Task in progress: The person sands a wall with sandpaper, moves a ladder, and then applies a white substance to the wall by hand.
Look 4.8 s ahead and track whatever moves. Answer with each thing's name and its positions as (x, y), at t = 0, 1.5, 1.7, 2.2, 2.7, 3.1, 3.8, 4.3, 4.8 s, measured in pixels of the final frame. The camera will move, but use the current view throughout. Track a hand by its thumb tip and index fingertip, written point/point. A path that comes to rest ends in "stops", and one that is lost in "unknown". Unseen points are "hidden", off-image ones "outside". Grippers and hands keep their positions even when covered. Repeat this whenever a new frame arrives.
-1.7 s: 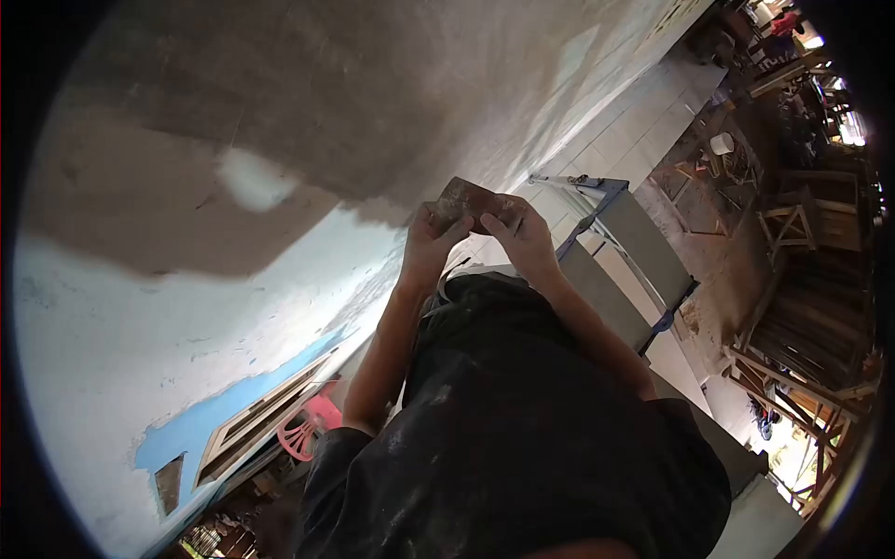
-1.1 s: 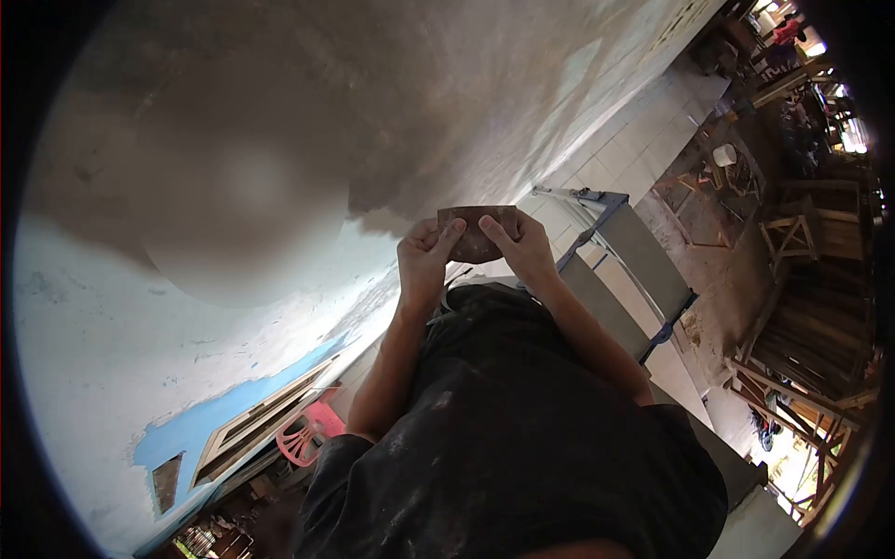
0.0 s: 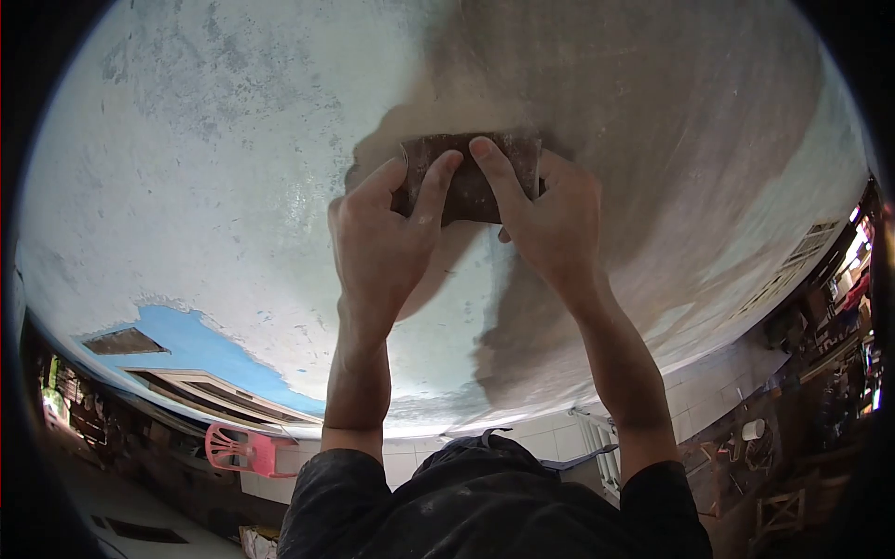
dark brown sandpaper: (470, 177) (473, 132) (481, 173) (482, 133) (479, 114) (475, 121) (475, 114) (474, 96) (484, 159)
left hand: (452, 159)/(426, 197) (453, 116)/(425, 160) (463, 152)/(430, 193) (465, 119)/(432, 150) (455, 98)/(424, 148) (453, 100)/(424, 148) (453, 92)/(424, 137) (453, 80)/(425, 126) (464, 144)/(441, 171)
right hand: (477, 142)/(498, 185) (475, 101)/(502, 123) (479, 142)/(502, 160) (478, 113)/(505, 128) (474, 85)/(502, 107) (473, 89)/(498, 111) (473, 89)/(505, 110) (473, 66)/(497, 99) (484, 118)/(506, 133)

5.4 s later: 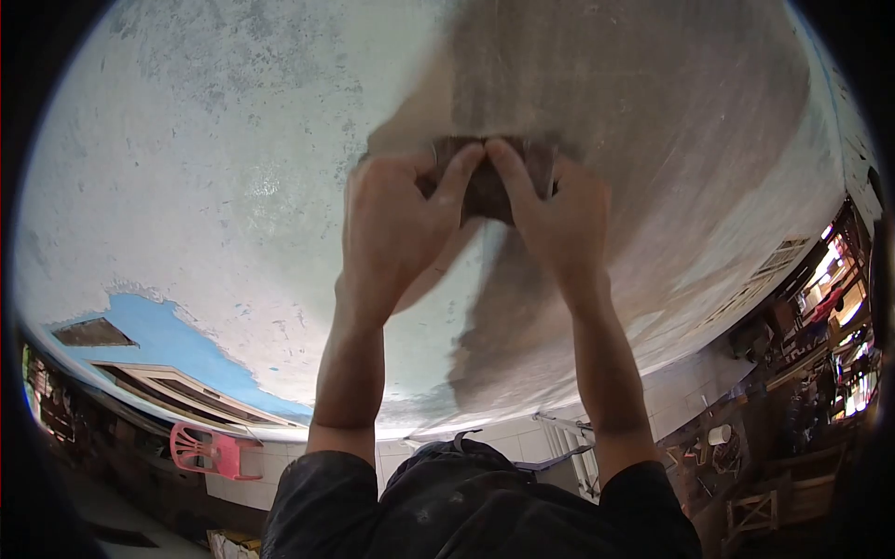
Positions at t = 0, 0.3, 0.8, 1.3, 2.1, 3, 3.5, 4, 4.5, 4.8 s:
dark brown sandpaper: (489, 177) (487, 198) (489, 182) (493, 149) (506, 168) (483, 152) (478, 135) (472, 219) (476, 235) (492, 144)
left hand: (474, 156)/(448, 180) (475, 177)/(452, 205) (477, 161)/(449, 184) (478, 123)/(453, 152) (487, 148)/(458, 168) (464, 139)/(443, 144) (454, 116)/(431, 132) (458, 189)/(435, 224) (459, 218)/(443, 232) (473, 127)/(448, 150)
right hand: (492, 150)/(505, 166) (493, 169)/(499, 180) (491, 155)/(500, 166) (497, 119)/(502, 135) (507, 144)/(512, 151) (484, 125)/(494, 141) (481, 104)/(491, 122) (475, 188)/(488, 192) (481, 212)/(483, 215) (494, 121)/(501, 123)

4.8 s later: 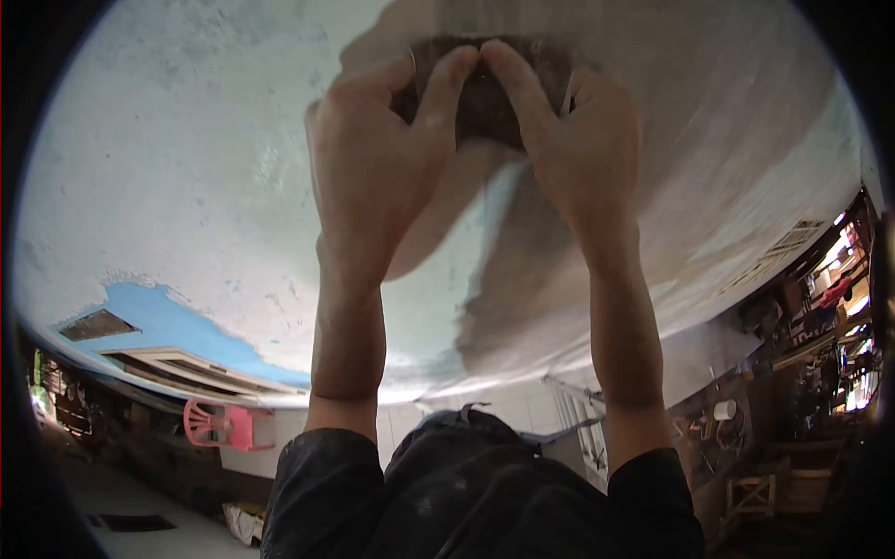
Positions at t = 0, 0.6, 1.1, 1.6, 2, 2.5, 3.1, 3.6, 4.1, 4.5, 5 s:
dark brown sandpaper: (488, 91) (486, 138) (481, 149) (483, 175) (476, 220) (471, 228) (472, 214) (479, 199) (501, 187) (494, 221) (475, 212)
left hand: (464, 71)/(436, 99) (460, 118)/(442, 124) (455, 128)/(434, 159) (450, 159)/(441, 157) (457, 204)/(443, 222) (449, 213)/(441, 224) (451, 201)/(438, 205) (457, 186)/(444, 197) (479, 169)/(460, 203) (472, 205)/(457, 224) (451, 199)/(441, 196)
right hand: (488, 63)/(500, 68) (491, 111)/(494, 118) (486, 124)/(496, 123) (484, 152)/(492, 144) (482, 198)/(488, 188) (476, 208)/(483, 201) (474, 194)/(483, 187) (482, 178)/(491, 175) (508, 163)/(516, 163) (497, 199)/(504, 199) (478, 192)/(486, 188)

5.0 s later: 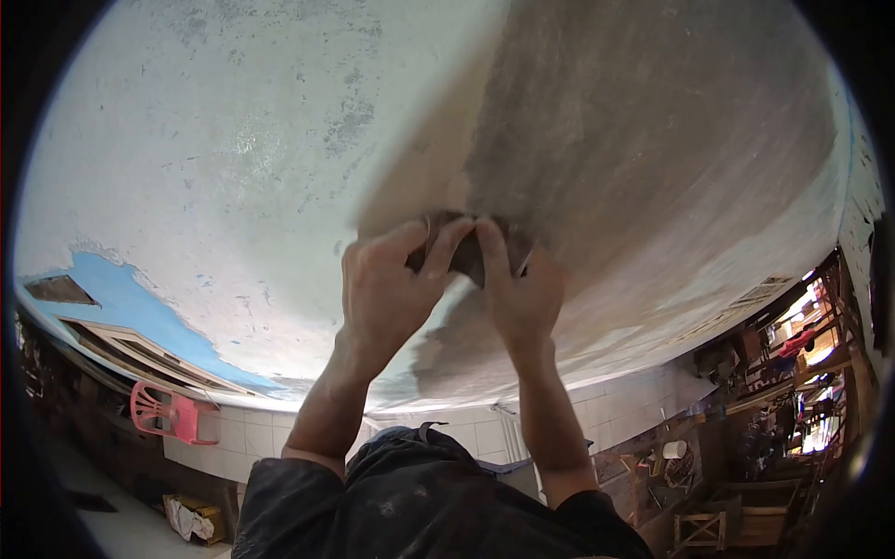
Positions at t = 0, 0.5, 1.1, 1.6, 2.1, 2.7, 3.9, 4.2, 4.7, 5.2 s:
dark brown sandpaper: (474, 246) (467, 232) (470, 201) (474, 202) (449, 280) (446, 279) (433, 257) (419, 292) (430, 292) (427, 282)
left hand: (454, 230)/(442, 225) (446, 214)/(431, 235) (454, 173)/(440, 182) (455, 182)/(438, 180) (430, 265)/(418, 276) (432, 260)/(415, 279) (433, 235)/(410, 234) (418, 276)/(400, 268) (426, 267)/(400, 259) (419, 258)/(402, 248)
right hand: (481, 227)/(487, 223) (476, 211)/(477, 205) (480, 177)/(476, 176) (484, 182)/(480, 177) (454, 267)/(459, 257) (453, 264)/(458, 258) (455, 248)/(463, 257) (435, 285)/(440, 290) (441, 279)/(455, 293) (455, 267)/(460, 273)

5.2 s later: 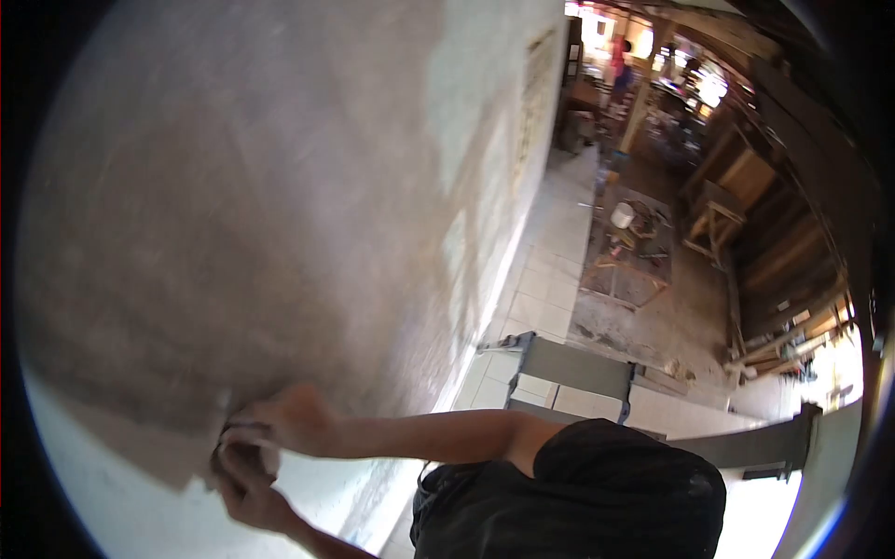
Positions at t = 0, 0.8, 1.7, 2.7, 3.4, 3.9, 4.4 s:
dark brown sandpaper: (243, 450) (244, 437) (254, 433) (257, 434) (222, 426) (238, 434) (246, 436)
left hand: (219, 450)/(217, 444) (227, 440)/(242, 462) (236, 438)/(241, 444) (237, 438)/(241, 438) (208, 433)/(212, 432) (224, 440)/(230, 439) (230, 444)/(234, 442)
right hand: (234, 431)/(252, 415) (237, 422)/(239, 405) (246, 422)/(248, 413) (241, 423)/(243, 413) (208, 417)/(208, 409) (220, 425)/(221, 414) (232, 429)/(232, 417)

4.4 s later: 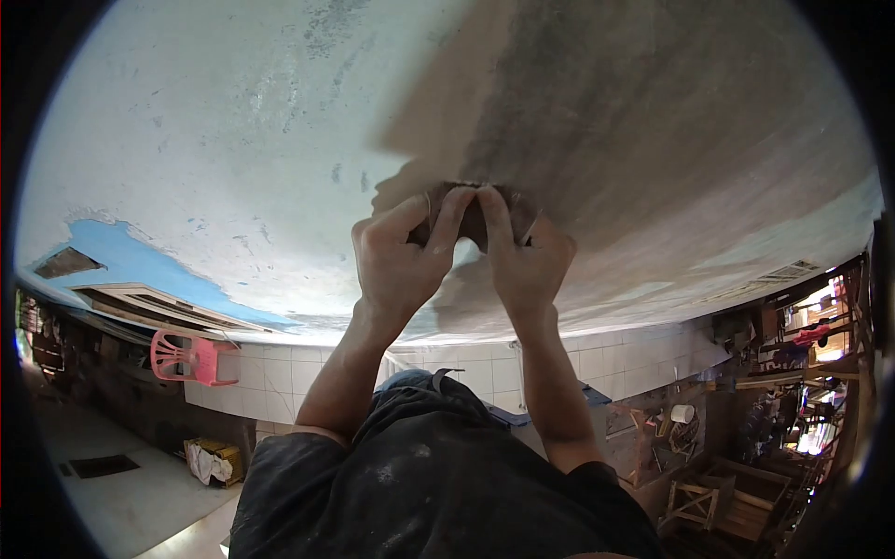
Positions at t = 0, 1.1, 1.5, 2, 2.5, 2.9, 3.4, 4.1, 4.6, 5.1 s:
dark brown sandpaper: (477, 212) (473, 238) (471, 244) (471, 256) (467, 315) (479, 324) (471, 326) (449, 332) (455, 332) (446, 326)
left hand: (454, 196)/(447, 196) (457, 227)/(449, 239) (459, 233)/(448, 256) (458, 251)/(441, 267) (464, 319)/(450, 319) (469, 332)/(459, 328) (460, 332)/(455, 327) (438, 332)/(431, 327) (443, 329)/(436, 325) (434, 321)/(430, 317)
right hand: (485, 194)/(487, 186) (482, 226)/(489, 220) (479, 230)/(481, 229) (476, 245)/(481, 245) (487, 344)/(501, 313) (488, 343)/(517, 312) (488, 356)/(499, 321) (503, 432)/(552, 420) stops

